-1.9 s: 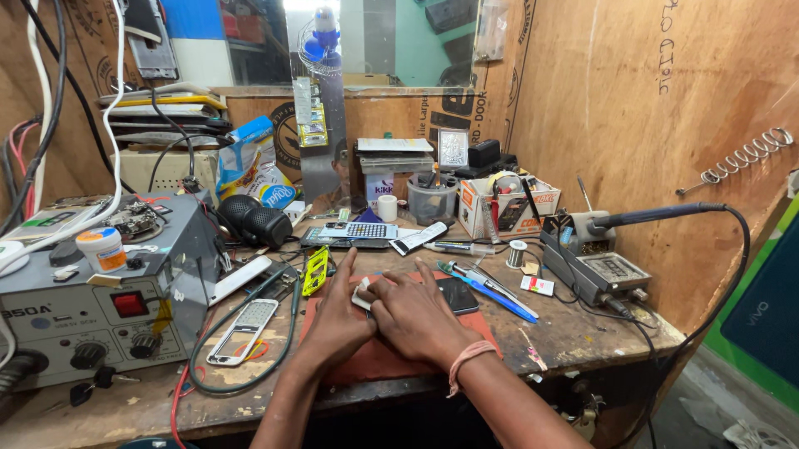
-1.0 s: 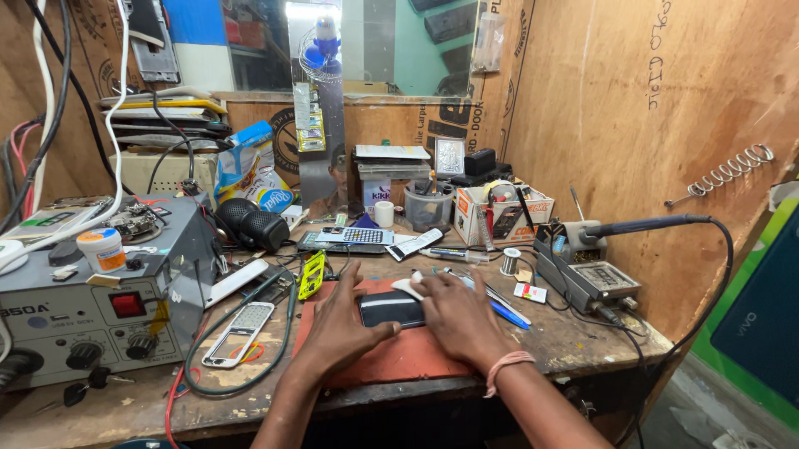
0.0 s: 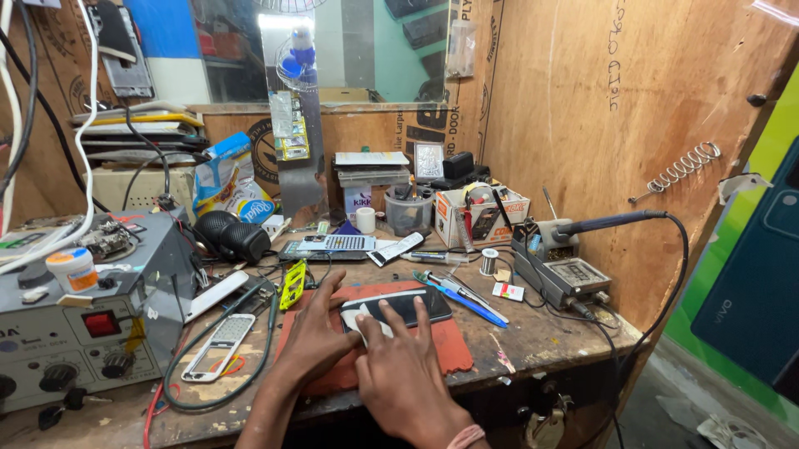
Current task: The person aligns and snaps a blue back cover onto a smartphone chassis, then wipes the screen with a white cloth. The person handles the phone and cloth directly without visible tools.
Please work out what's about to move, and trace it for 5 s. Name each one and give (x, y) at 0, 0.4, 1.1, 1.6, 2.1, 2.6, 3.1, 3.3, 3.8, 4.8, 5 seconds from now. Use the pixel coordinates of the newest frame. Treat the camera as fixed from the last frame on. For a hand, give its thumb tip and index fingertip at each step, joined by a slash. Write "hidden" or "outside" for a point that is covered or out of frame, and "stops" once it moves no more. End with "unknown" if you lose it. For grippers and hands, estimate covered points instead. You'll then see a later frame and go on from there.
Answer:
small white cloth: (361, 321) (423, 309) (420, 307) (389, 310) (366, 297) (340, 282) (393, 273) (346, 282) (421, 295) (380, 311) (394, 306)
left hand: (362, 336)/(340, 271) (365, 340)/(342, 273) (382, 332)/(347, 283) (384, 335)/(343, 301) (370, 328)/(364, 295) (359, 320)/(361, 295) (367, 323)/(364, 298) (361, 319)/(362, 296) (373, 330)/(371, 296) stops
right hand: (366, 356)/(368, 317) (439, 332)/(432, 305) (433, 327)/(427, 302) (395, 339)/(398, 301) (373, 320)/(404, 271) (322, 342)/(342, 287) (365, 315)/(391, 272) (322, 339)/(341, 290) (421, 288)/(409, 269) (374, 298)/(367, 288) (391, 294)/(384, 281)

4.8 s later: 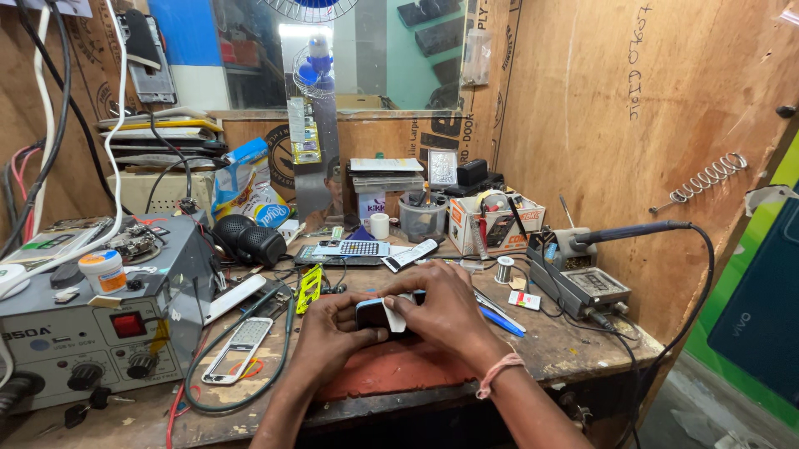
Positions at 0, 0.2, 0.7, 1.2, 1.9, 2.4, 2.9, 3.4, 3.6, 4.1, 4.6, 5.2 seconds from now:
blue smartphone with black screen: (402, 313) (403, 311) (407, 312) (370, 312) (405, 306) (396, 311) (406, 313) (398, 305) (372, 302) (371, 289) (380, 287) (417, 316)
small white cloth: (395, 317) (408, 312) (444, 300) (380, 316) (370, 318) (404, 311) (450, 302) (446, 289) (393, 280) (399, 269) (424, 259) hidden
left hand: (382, 338)/(381, 303) (382, 338)/(382, 302) (381, 333)/(380, 303) (376, 334)/(378, 301) (379, 331)/(380, 302) (380, 336)/(381, 302) (379, 334)/(378, 305) (376, 328)/(369, 299) (376, 320)/(367, 297) (379, 308)/(372, 298) (382, 308)/(370, 307) (394, 333)/(393, 320)
right hand: (389, 304)/(382, 294) (406, 301)/(399, 288) (438, 290)/(435, 282) (385, 303)/(376, 298) (365, 305)/(367, 293) (402, 297)/(404, 287) (444, 290)/(440, 282) (443, 275)/(438, 266) (390, 273)/(393, 254) (399, 254)/(386, 242) (424, 253)/(420, 245) (483, 289)/(474, 300)

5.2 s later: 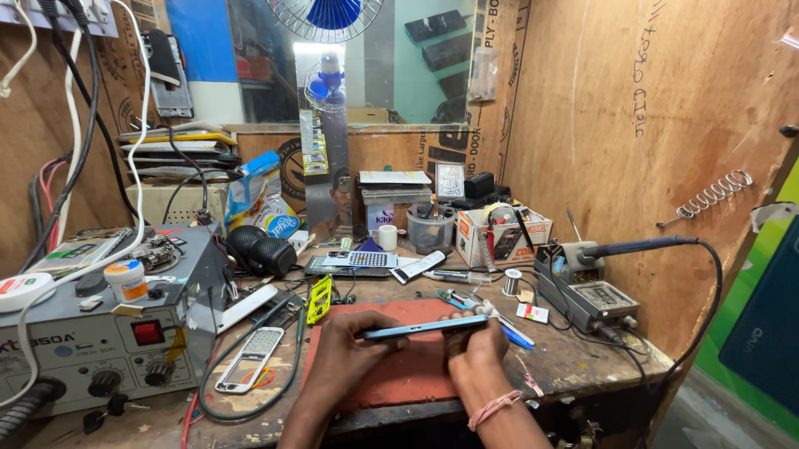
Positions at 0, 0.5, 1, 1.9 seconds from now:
blue smartphone with black screen: (424, 328) (427, 319) (400, 308) (403, 313)
small white cloth: hidden hidden (454, 298) (345, 346)
left hand: (402, 345)/(401, 332) (405, 333)/(403, 316) (382, 311)/(376, 301) (340, 301)/(364, 300)
right hand: (490, 301)/(481, 313) (488, 301)/(481, 303) (452, 288)/(442, 289) (362, 365)/(351, 321)

